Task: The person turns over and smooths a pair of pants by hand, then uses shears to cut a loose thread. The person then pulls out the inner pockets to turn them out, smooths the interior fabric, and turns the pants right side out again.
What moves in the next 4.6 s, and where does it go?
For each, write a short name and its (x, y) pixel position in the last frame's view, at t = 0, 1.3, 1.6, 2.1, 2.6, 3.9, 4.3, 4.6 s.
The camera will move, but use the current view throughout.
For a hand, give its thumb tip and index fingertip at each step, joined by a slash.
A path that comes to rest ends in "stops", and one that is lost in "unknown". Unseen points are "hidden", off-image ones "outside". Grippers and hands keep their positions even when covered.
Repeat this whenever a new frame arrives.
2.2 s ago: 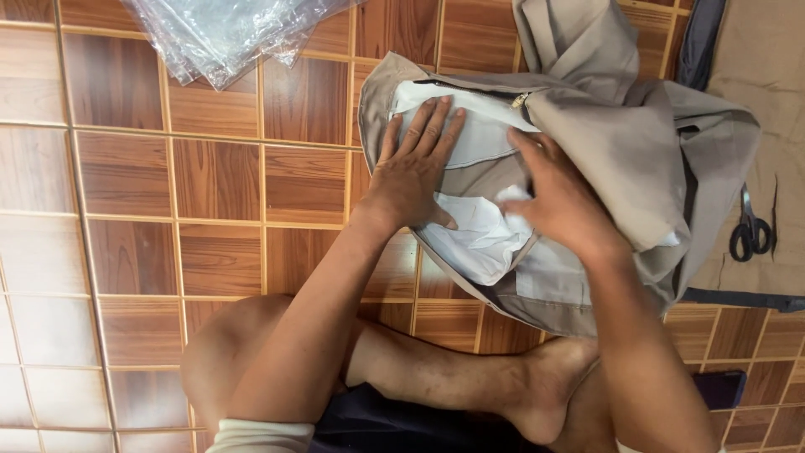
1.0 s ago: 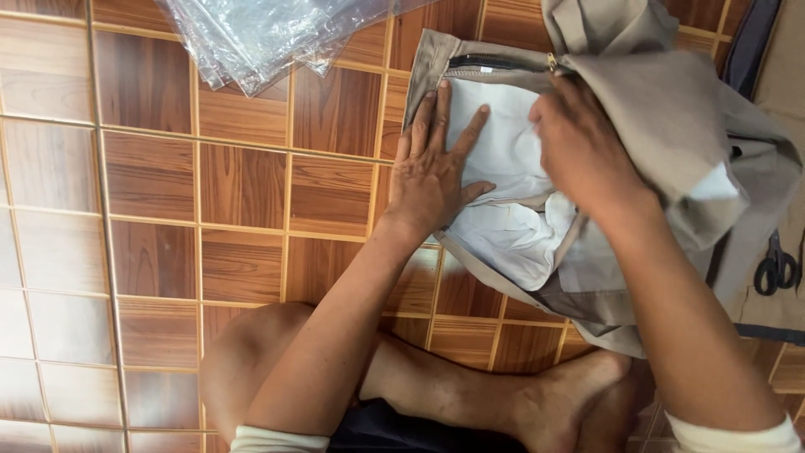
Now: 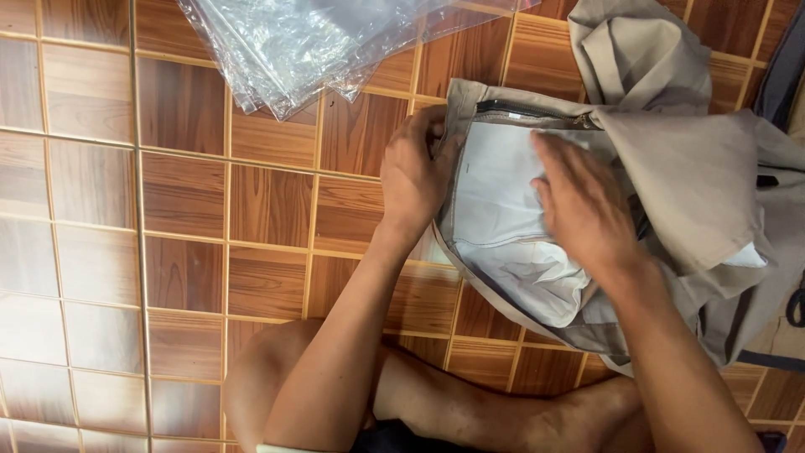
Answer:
left hand: (463, 140)/(447, 117) (507, 146)/(499, 133) (500, 142)/(505, 142) (507, 136)/(509, 147) (502, 130)/(510, 141) (504, 128)/(509, 131) (470, 138)/(444, 167) (467, 138)/(466, 148)
right hand: (534, 180)/(530, 136) (526, 136)/(525, 127) (528, 143)/(522, 118) (515, 143)/(510, 125) (518, 148)/(527, 130) (515, 161)/(524, 139) (543, 97)/(566, 63) (480, 180)/(502, 121)

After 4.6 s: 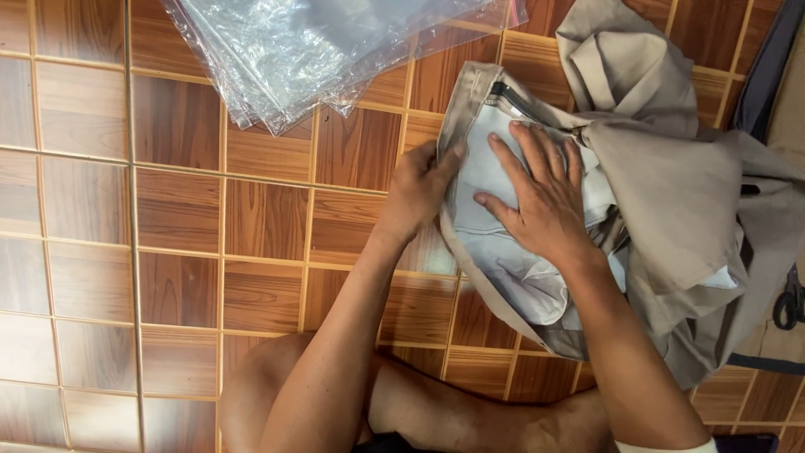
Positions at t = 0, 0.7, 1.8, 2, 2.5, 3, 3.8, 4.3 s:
beige pants with white pockets: (616, 214) (628, 212) (631, 239) (635, 246) (629, 245) (625, 243) (632, 270) (617, 268)
left hand: (460, 155)/(459, 164) (506, 209)/(523, 198) (420, 250)/(416, 227) (428, 242)/(427, 215) (457, 253)/(464, 237) (461, 247)/(476, 254) (481, 254)/(485, 254) (475, 269)/(472, 260)
right hand: (474, 195)/(493, 139) (496, 356)/(507, 276) (483, 272)/(511, 191) (487, 279)/(517, 191) (500, 267)/(508, 246) (506, 274)/(498, 273) (527, 326)/(506, 301) outside

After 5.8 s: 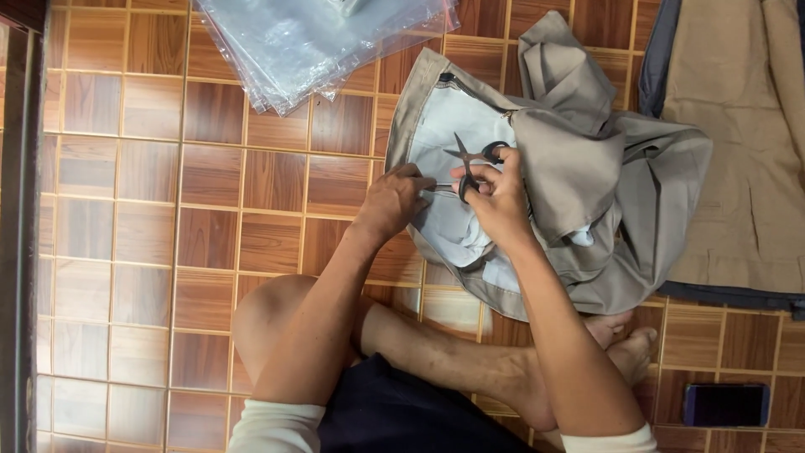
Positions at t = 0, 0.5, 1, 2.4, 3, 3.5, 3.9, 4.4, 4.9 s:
black-handled scissors: (473, 164) (480, 187) (477, 191) (477, 171) (472, 222) (464, 215) (463, 215) (460, 210) (622, 214)
left hand: (423, 203)/(433, 187) (435, 188)/(443, 187) (434, 198)/(441, 191) (434, 186)/(439, 187) (436, 185)/(435, 188) (439, 183)/(441, 184) (440, 184)/(441, 186) (409, 161)/(415, 162) (287, 158)/(255, 115)
right hand: (456, 187)/(486, 156) (455, 198)/(486, 168) (454, 200)/(484, 173) (461, 194)/(496, 169) (470, 237)/(499, 234) (457, 228)/(489, 229) (453, 226)/(488, 229) (460, 229)/(484, 227) unknown

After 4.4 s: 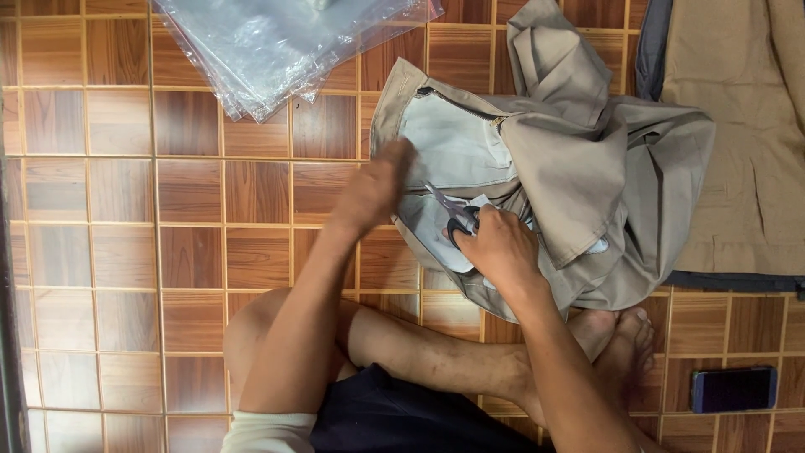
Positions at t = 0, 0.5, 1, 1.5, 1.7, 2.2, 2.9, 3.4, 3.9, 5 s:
black-handled scissors: (455, 213) (629, 201) (756, 193) stops
left hand: (398, 164)/(404, 164) (268, 168)/(230, 125) (388, 129)/(389, 134) (406, 123)/(409, 141) (391, 134)/(382, 140) (453, 162)/(434, 106) (451, 170)/(414, 103) (449, 165)/(452, 121) (459, 155)/(436, 129) (447, 143)/(428, 111)

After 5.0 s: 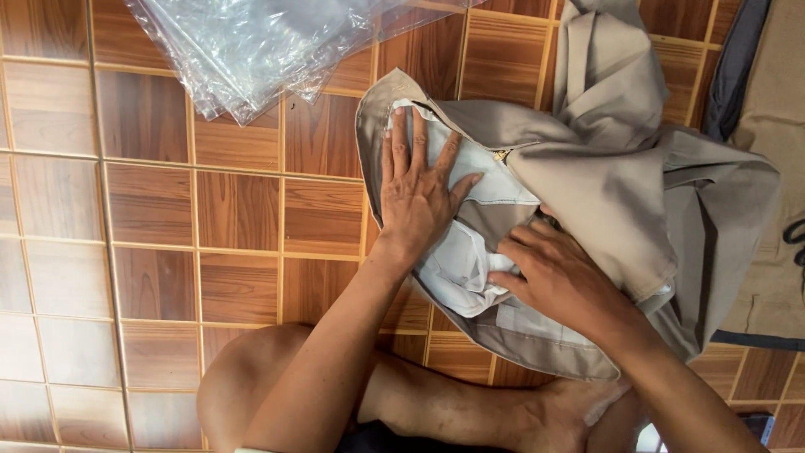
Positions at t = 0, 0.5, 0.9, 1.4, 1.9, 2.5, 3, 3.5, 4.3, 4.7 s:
beige pants with white pockets: (566, 220) (563, 225) (599, 231) (607, 222) (600, 219) (597, 211) (583, 208) (592, 195) (592, 193) (598, 203)
left hand: (480, 173)/(458, 126) (456, 190)/(447, 146) (479, 245)/(468, 163) (460, 206)/(439, 123) (464, 217)/(425, 110) (460, 221)/(422, 115) (404, 181)/(404, 134) (425, 149)/(418, 112) (445, 161)/(416, 107) (411, 171)/(436, 106)
right hand: (494, 275)/(504, 258) (480, 205)/(464, 193) (525, 203)/(527, 170) (519, 216)/(522, 125) (502, 203)/(500, 119) (460, 179)/(471, 109) (455, 172)/(471, 113) (455, 185)/(458, 125) (440, 168)/(448, 98) (590, 229)/(658, 143)

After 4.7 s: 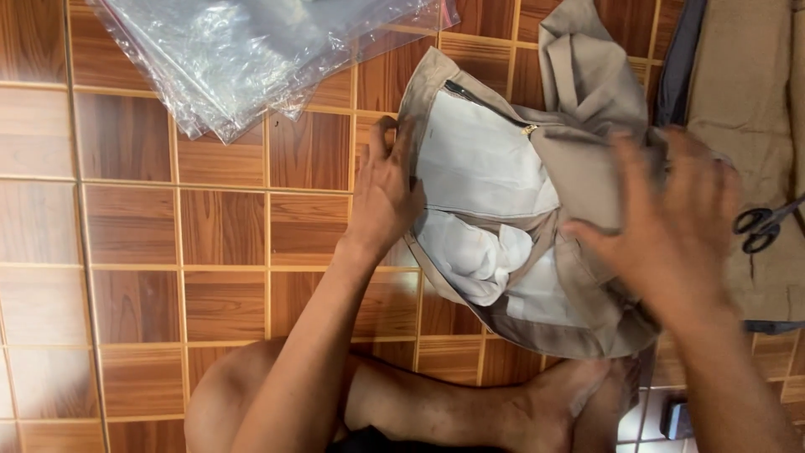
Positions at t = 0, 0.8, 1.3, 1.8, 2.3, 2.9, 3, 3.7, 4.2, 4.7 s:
beige pants with white pockets: (566, 201) (578, 229) (578, 211) (575, 224) (561, 207) (554, 215) (554, 215) (553, 254) (560, 251) (567, 245)
left hand: (394, 180)/(415, 118) (430, 211)/(414, 152) (457, 221)/(407, 152) (464, 238)/(407, 151) (448, 238)/(389, 147) (470, 212)/(457, 185) (467, 211)/(453, 183) (530, 214)/(517, 172) (525, 236)/(500, 187) (486, 238)/(479, 182)
right hand: (561, 224)/(613, 145) (599, 272)/(602, 243) (509, 167)/(530, 146) (583, 131)/(597, 144) (500, 162)/(520, 152) (573, 249)/(550, 228) (565, 251)/(546, 237) (529, 334)/(504, 295) (532, 256)/(530, 219) (525, 176)/(552, 172)

